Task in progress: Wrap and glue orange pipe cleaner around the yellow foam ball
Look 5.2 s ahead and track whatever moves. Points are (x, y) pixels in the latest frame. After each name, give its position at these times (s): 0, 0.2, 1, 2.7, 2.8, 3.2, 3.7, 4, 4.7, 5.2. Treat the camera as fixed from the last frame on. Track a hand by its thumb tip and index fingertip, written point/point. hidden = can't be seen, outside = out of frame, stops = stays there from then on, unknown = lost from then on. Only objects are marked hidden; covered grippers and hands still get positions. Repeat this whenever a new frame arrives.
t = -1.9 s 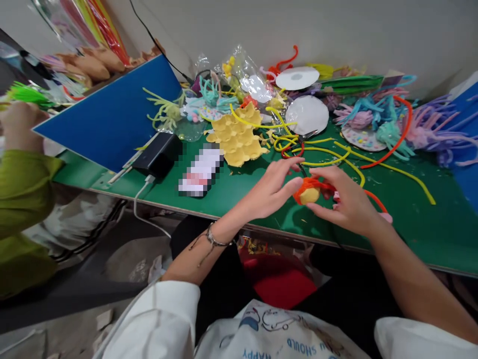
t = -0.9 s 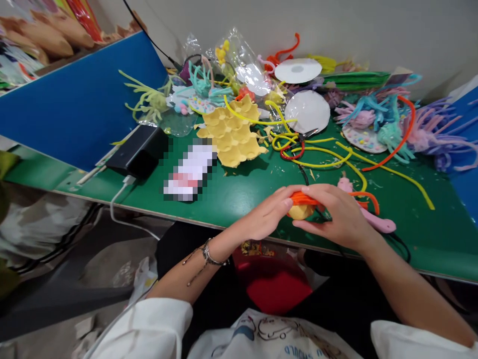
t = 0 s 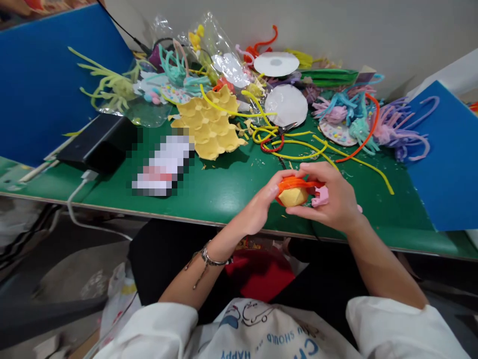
yellow ball wrapped in orange pipe cleaner: (292, 193) (287, 193) (277, 206) (266, 195) (263, 192) (306, 138) (279, 144) (273, 167) (264, 167) (265, 171)
pink hot glue gun: (323, 197) (323, 197) (323, 197) (323, 197) (323, 197) (323, 197) (323, 197) (324, 193) (324, 182) (324, 170)
left hand: (280, 183)/(301, 176) (279, 184)/(298, 173) (273, 194)/(286, 189) (258, 187)/(272, 183) (254, 180)/(272, 179) (290, 121)/(326, 118) (270, 122)/(296, 128) (268, 153)/(283, 154) (260, 157)/(268, 159) (263, 164)/(270, 163)
right hand: (283, 210)/(289, 169) (278, 211)/(280, 171) (271, 224)/(265, 189) unknown

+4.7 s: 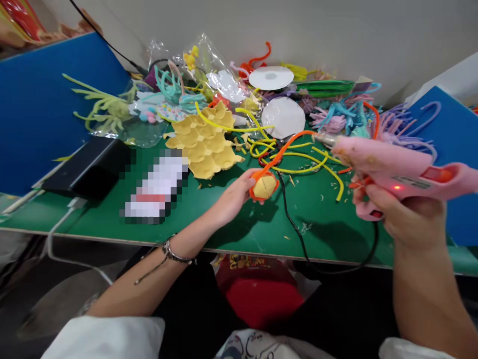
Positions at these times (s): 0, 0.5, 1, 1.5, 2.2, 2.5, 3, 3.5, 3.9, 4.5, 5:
yellow ball wrapped in orange pipe cleaner: (264, 185) (265, 190) (265, 191) (264, 191) (263, 190) (262, 189) (260, 189) (260, 188) (259, 187) (251, 175) (264, 181)
pink hot glue gun: (329, 200) (330, 191) (333, 197) (333, 195) (335, 192) (337, 191) (337, 193) (337, 194) (336, 196) (355, 176) (333, 190)
left hand: (259, 177)/(267, 176) (261, 184)/(270, 180) (263, 187)/(272, 179) (261, 187)/(271, 179) (259, 184)/(269, 178) (255, 183)/(268, 177) (253, 182)/(267, 175) (252, 179)/(267, 177) (249, 179)/(266, 176) (241, 168)/(251, 169) (249, 183)/(263, 168)

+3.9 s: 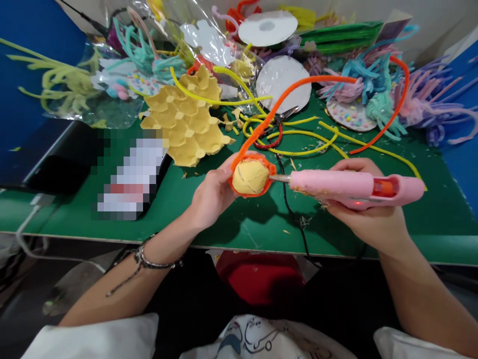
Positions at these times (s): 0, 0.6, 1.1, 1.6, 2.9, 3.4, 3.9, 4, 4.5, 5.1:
yellow ball wrapped in orange pipe cleaner: (251, 176) (241, 160) (256, 167) (282, 202) (284, 207) (285, 211) (287, 222) (286, 223) (287, 218) (290, 221)
pink hot glue gun: (356, 187) (383, 158) (349, 178) stops
left hand: (236, 165)/(260, 161) (228, 152)/(241, 152) (235, 172)/(255, 151) (268, 217)/(286, 180) (271, 219)/(293, 187) (275, 219)/(295, 194) (282, 229)/(289, 208) (281, 229)/(290, 210) (277, 227)/(294, 206) (279, 232)/(300, 211)
right hand: (318, 198)/(330, 177) (346, 171)/(365, 149) (355, 181)/(362, 146) (338, 204)/(308, 195) (328, 214)/(302, 205) (348, 188)/(344, 190) (323, 208)/(309, 192) (321, 210)/(308, 200) (306, 226)/(315, 222) (309, 218)/(320, 237)

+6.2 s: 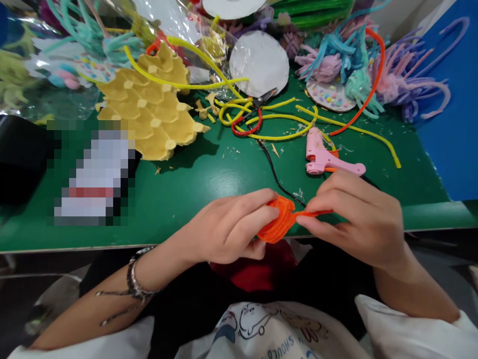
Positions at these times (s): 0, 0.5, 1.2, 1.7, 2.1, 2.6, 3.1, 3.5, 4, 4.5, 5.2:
yellow ball wrapped in orange pipe cleaner: (276, 219) (274, 221) (276, 231) (270, 222) (267, 219) (265, 221) (266, 219) (267, 221) (268, 222) (265, 216) (267, 214)
left hand: (267, 234)/(278, 217) (267, 237)/(282, 216) (269, 247)/(282, 230) (271, 245)/(268, 220) (271, 241)/(270, 215) (273, 244)/(273, 214) (269, 236)/(280, 202) (278, 231)/(292, 209) (267, 223)/(284, 218) (264, 222)/(281, 204) (259, 227)/(290, 203)
right hand: (294, 213)/(305, 219) (302, 208)/(306, 213) (290, 212)/(306, 220) (291, 220)/(295, 220) (296, 217)/(281, 220) (293, 224)/(279, 229) (290, 222)/(278, 220) (287, 220)/(277, 224) (277, 222)/(271, 229) (283, 226)/(279, 219) (276, 220)/(288, 229)

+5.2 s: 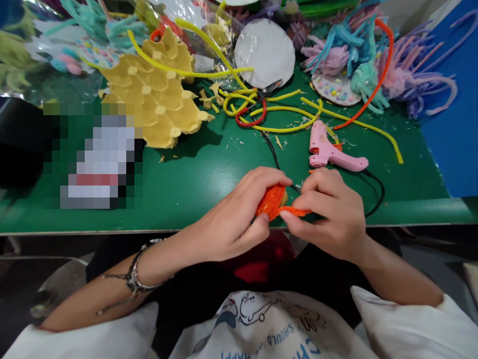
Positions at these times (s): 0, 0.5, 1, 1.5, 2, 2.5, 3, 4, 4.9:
yellow ball wrapped in orange pipe cleaner: (272, 201) (276, 204) (279, 205) (285, 220) (285, 221) (283, 222) (281, 219) (252, 158) (232, 172)
left hand: (263, 214)/(294, 190) (277, 224)/(296, 192) (275, 216)/(293, 198) (289, 231)/(300, 193) (279, 241)/(300, 195) (273, 242)/(296, 202) (274, 239)/(292, 196) (251, 153)/(253, 161) (218, 137)/(225, 134)
right hand: (280, 207)/(292, 217) (279, 204)/(292, 217) (284, 203)/(292, 215) (293, 196)/(306, 210) (295, 195)/(307, 208) (292, 196)/(303, 205) (310, 183)/(302, 197) (339, 141)/(329, 167) (328, 149)/(319, 172)

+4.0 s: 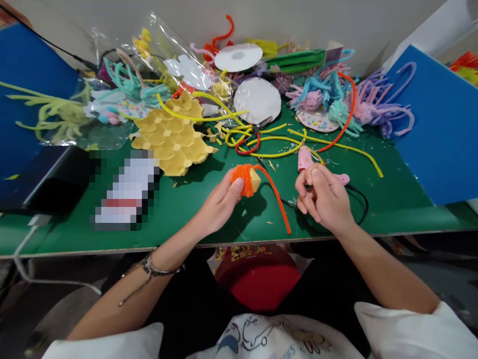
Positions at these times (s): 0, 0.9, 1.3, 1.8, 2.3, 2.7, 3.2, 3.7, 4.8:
yellow ball wrapped in orange pipe cleaner: (245, 181) (231, 192) (231, 192) (231, 192) (231, 192) (231, 192) (231, 192) (238, 203) (238, 217)
orange pipe cleaner: (351, 114) (351, 114) (351, 114) (351, 114) (351, 114) (366, 113) (381, 105) (396, 114) (403, 138)
left hand: (246, 177)/(249, 182) (220, 166)/(226, 163) (224, 167)/(223, 168) (197, 146)/(200, 169) (208, 153)/(210, 160) (236, 168)/(234, 171) (274, 184)/(287, 174) (279, 175)/(277, 177) (277, 140)/(276, 153)
right hand: (310, 165)/(308, 184) (303, 171)/(302, 189) (342, 135)/(346, 137) (331, 143)/(321, 144) (328, 144)/(321, 147) (317, 153)/(319, 144) (333, 134)/(328, 130) (350, 108)/(332, 111) (343, 150)/(338, 155)

